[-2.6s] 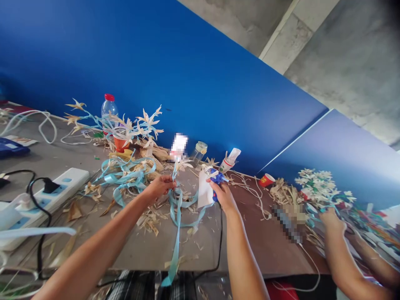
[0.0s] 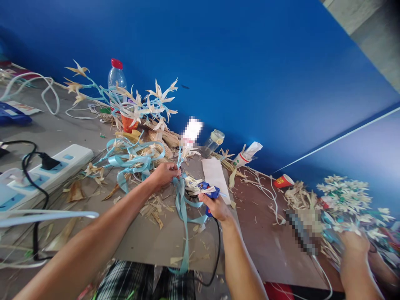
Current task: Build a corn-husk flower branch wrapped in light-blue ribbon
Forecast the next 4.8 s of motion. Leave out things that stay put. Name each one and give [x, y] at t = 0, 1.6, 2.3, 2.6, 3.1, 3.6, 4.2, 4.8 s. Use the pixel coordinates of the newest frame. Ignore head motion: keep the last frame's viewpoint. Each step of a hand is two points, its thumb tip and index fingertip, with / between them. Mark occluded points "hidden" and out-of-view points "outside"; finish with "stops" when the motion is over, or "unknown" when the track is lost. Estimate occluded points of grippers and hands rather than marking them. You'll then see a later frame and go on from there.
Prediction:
blue hot glue gun: [209, 193] hidden hidden hidden [222, 189] stops
single corn-husk flower: [193, 184] [193, 184] [198, 181] [215, 170] [200, 174] stops
left hand: [183, 173]/[179, 175] [188, 177]/[183, 179] [188, 177]/[182, 179] [187, 178]/[181, 180] [188, 179]/[181, 181] [188, 179]/[181, 180] [190, 181]/[183, 180] [190, 182]/[182, 181]

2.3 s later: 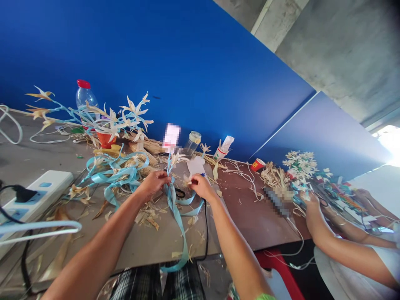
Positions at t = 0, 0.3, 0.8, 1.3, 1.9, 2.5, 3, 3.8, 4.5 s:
long light-blue ribbon: [177, 215] [178, 216] [179, 216] [179, 217] [179, 217] [178, 218] [176, 218] [182, 218] [190, 213]
single corn-husk flower: [184, 181] [195, 167] [184, 173] [184, 173] [185, 173] [184, 173] [183, 173] [180, 169] [182, 169]
right hand: [188, 184]/[187, 183] [189, 175]/[189, 175] [176, 178]/[179, 180] [177, 178]/[178, 180] [177, 177]/[179, 179] [177, 178]/[179, 180] [176, 178]/[178, 181] [174, 184]/[176, 187] [188, 188]/[187, 187]

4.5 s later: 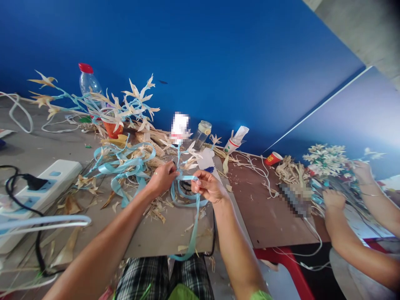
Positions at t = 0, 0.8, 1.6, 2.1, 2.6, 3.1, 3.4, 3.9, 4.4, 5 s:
corn-husk flower branch with blue-wrapped stem: [179, 155] [190, 164] [189, 159] [171, 151] [164, 150] [172, 154] [175, 156] [177, 155] [182, 156] [179, 155]
long light-blue ribbon: [197, 208] [199, 208] [206, 204] [201, 202] [195, 202] [189, 203] [187, 206] stops
single corn-husk flower: [189, 162] [197, 177] [197, 172] [185, 151] [189, 152] [190, 154] [193, 155] [195, 160] [196, 162] [200, 164]
left hand: [177, 173]/[173, 175] [185, 188]/[181, 187] [181, 183]/[178, 182] [177, 165]/[171, 167] [178, 163]/[172, 165] [182, 168]/[176, 169] [185, 169]/[178, 171] [184, 171]/[180, 171] [185, 174]/[179, 174] [182, 168]/[178, 172]
right hand: [196, 183]/[195, 181] [204, 166]/[203, 167] [213, 167]/[211, 168] [206, 166]/[207, 169] [201, 169]/[205, 175] [189, 170]/[187, 164] [189, 171]/[186, 174] [188, 179]/[183, 182] [189, 183]/[184, 186] [185, 175]/[185, 180]

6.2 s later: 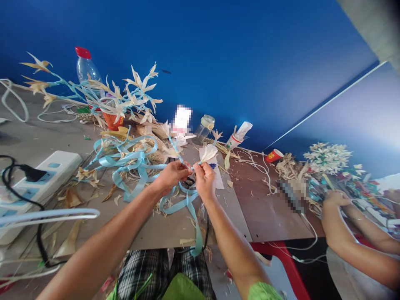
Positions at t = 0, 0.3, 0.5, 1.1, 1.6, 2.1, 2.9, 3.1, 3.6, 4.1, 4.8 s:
corn-husk flower branch with blue-wrapped stem: [177, 150] [179, 151] [178, 152] [175, 151] [173, 149] [175, 150] [168, 156] [169, 156] [169, 161] [167, 150] [166, 149]
long light-blue ribbon: [189, 202] [191, 201] [195, 199] [198, 200] [196, 200] [200, 198] [200, 200] [201, 199] [199, 198] [196, 197] [193, 200]
single corn-husk flower: [208, 153] [207, 155] [205, 156] [200, 163] [195, 167] [208, 160] [207, 159] [201, 162] [208, 157] [202, 155] [200, 155]
left hand: [196, 171]/[191, 169] [191, 170]/[188, 169] [192, 170]/[190, 168] [187, 169]/[184, 167] [180, 164]/[176, 165] [190, 169]/[185, 168] [190, 170]/[188, 169] [189, 170]/[188, 170] [193, 174]/[190, 171] [188, 165]/[183, 165] [185, 162]/[182, 162]
right hand: [196, 165]/[195, 172] [194, 165]/[194, 173] [193, 165]/[194, 172] [192, 165]/[191, 175] [185, 172]/[181, 173] [190, 166]/[189, 169] [194, 165]/[196, 171] [194, 166]/[195, 171] [196, 166]/[196, 172] [189, 169]/[189, 170] [191, 169]/[188, 171]

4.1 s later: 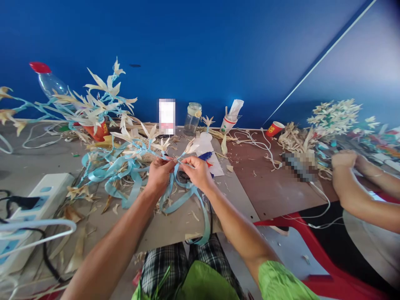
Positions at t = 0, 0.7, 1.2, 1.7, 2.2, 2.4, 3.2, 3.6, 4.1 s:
corn-husk flower branch with blue-wrapped stem: [152, 151] [151, 150] [148, 151] [146, 153] [141, 153] [144, 152] [151, 153] [153, 154] [157, 157]
long light-blue ribbon: [192, 192] [190, 195] [186, 198] [185, 199] [183, 199] [185, 198] [185, 195] [182, 198] [191, 196]
single corn-husk flower: [191, 148] [189, 148] [186, 145] [186, 146] [180, 139] [185, 142] [189, 145] [192, 148] [201, 162]
left hand: [178, 161]/[174, 162] [175, 159]/[172, 159] [172, 158]/[170, 160] [172, 158]/[167, 159] [165, 156]/[161, 157] [169, 157]/[163, 158] [176, 158]/[169, 159] [178, 162]/[173, 161] [181, 167]/[175, 166]
right hand: [180, 165]/[180, 166] [182, 164]/[180, 167] [176, 171]/[174, 175] [179, 171]/[175, 173] [184, 164]/[180, 162] [195, 158]/[187, 154] [184, 170]/[177, 168] [186, 166]/[182, 167] [182, 167]/[183, 166]

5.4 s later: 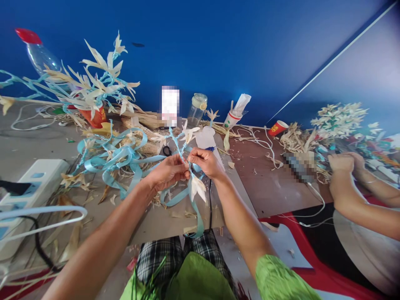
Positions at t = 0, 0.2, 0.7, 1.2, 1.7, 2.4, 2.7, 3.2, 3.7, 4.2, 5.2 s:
corn-husk flower branch with blue-wrapped stem: [179, 148] [189, 138] [186, 140] [172, 141] [181, 137] [185, 132] [187, 131] [184, 142] [192, 135] [191, 134] [182, 129]
single corn-husk flower: [198, 187] [186, 189] [182, 181] [184, 165] [202, 141] [202, 144] [202, 141] [196, 141] [169, 151] [180, 147] [199, 151]
left hand: [192, 167]/[186, 164] [191, 165]/[185, 164] [191, 163]/[187, 164] [185, 157]/[179, 159] [187, 159]/[183, 162] [189, 160]/[184, 163] [188, 159]/[185, 162] [190, 163]/[187, 161] [190, 162]/[186, 164] [187, 162]/[182, 164] [183, 154]/[178, 156]
right hand: [188, 157]/[190, 162] [190, 155]/[191, 159] [190, 153]/[190, 155] [185, 162]/[181, 159] [190, 151]/[189, 154] [188, 154]/[185, 155] [191, 151]/[188, 158] [190, 152]/[189, 154] [193, 152]/[192, 150] [191, 159]/[189, 155] [188, 152]/[186, 157]

